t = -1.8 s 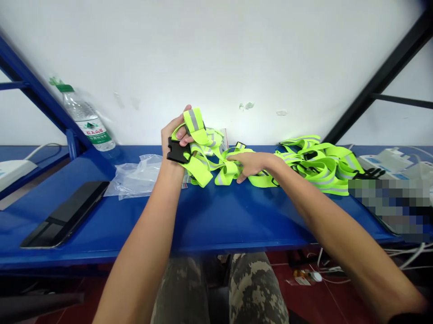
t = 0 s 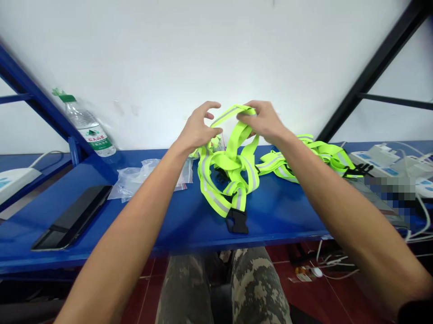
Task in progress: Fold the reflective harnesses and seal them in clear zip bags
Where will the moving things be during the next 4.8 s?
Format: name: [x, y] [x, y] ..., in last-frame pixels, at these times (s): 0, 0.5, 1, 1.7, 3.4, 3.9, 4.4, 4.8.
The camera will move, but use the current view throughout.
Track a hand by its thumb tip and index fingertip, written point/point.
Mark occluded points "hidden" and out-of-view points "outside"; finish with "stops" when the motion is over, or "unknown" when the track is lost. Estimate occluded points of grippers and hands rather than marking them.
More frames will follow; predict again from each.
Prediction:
neon yellow reflective harness with black buckle: [230, 165] [243, 147] [254, 162] [230, 165] [241, 152] [257, 137] [233, 153] [223, 166]
left hand: [225, 131]/[223, 108] [216, 97]/[222, 102] [236, 140]/[231, 131] [246, 151]/[239, 122] unknown
right hand: [232, 120]/[235, 118] [273, 78]/[280, 92] [258, 107]/[263, 104] [244, 152]/[240, 139] [265, 115]/[262, 108] unknown

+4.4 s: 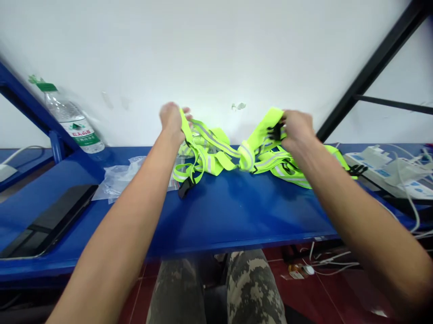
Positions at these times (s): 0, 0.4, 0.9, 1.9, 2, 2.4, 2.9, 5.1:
neon yellow reflective harness with black buckle: [230, 151] [220, 165] [219, 162] [221, 161] [221, 162] [223, 166] [228, 166] [243, 144]
right hand: [278, 120]/[279, 112] [238, 147]/[239, 143] [231, 175]/[230, 166] [243, 146]/[248, 150] [243, 144]/[249, 151] [250, 141]/[253, 148] [245, 163]/[242, 147] [289, 72]/[278, 87]

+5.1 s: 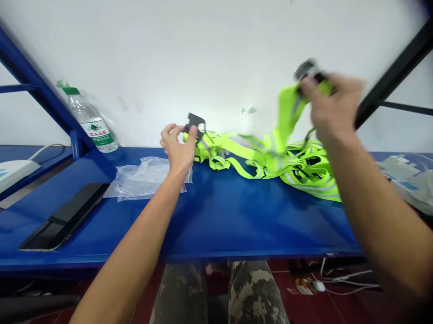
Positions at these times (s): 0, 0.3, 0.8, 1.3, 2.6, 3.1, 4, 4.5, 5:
neon yellow reflective harness with black buckle: [254, 148] [238, 164] [241, 173] [242, 173] [236, 162] [242, 145] [232, 152] [254, 155] [263, 135]
left hand: [194, 127]/[189, 130] [233, 153]/[227, 155] [232, 161]/[230, 168] [231, 160]/[230, 166] [217, 152]/[214, 150] [194, 130]/[185, 128] [212, 110]/[207, 96] [251, 132]/[238, 123] [219, 141]/[221, 132]
right hand: [306, 75]/[293, 90] [247, 143]/[245, 153] [249, 152]/[253, 161] [249, 152]/[252, 161] [276, 151]/[274, 144] [309, 128]/[300, 115] [277, 155]/[270, 139] [243, 106]/[243, 116] [328, 83]/[329, 75]

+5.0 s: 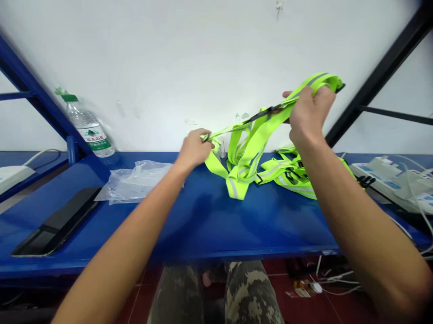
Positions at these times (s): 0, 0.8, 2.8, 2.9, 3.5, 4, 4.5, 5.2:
neon yellow reflective harness with black buckle: [254, 140] [248, 144] [221, 166] [222, 166] [220, 164] [225, 165] [243, 156] [221, 169]
left hand: [213, 145]/[215, 137] [199, 139]/[193, 136] unknown
right hand: [311, 92]/[310, 86] [300, 127]/[303, 118] [234, 179]/[234, 170] [233, 179]/[234, 170] [243, 178]/[237, 164] [239, 148]/[241, 151] [301, 105]/[302, 100] [218, 172]/[221, 174]

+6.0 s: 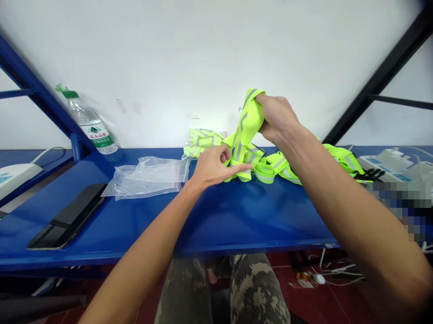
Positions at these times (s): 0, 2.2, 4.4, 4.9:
neon yellow reflective harness with black buckle: [244, 142] [249, 161] hidden [247, 149]
left hand: [244, 162]/[229, 163] [202, 137]/[205, 141] unknown
right hand: [254, 93]/[255, 99] [313, 15]/[320, 15] [240, 174]/[229, 161] unknown

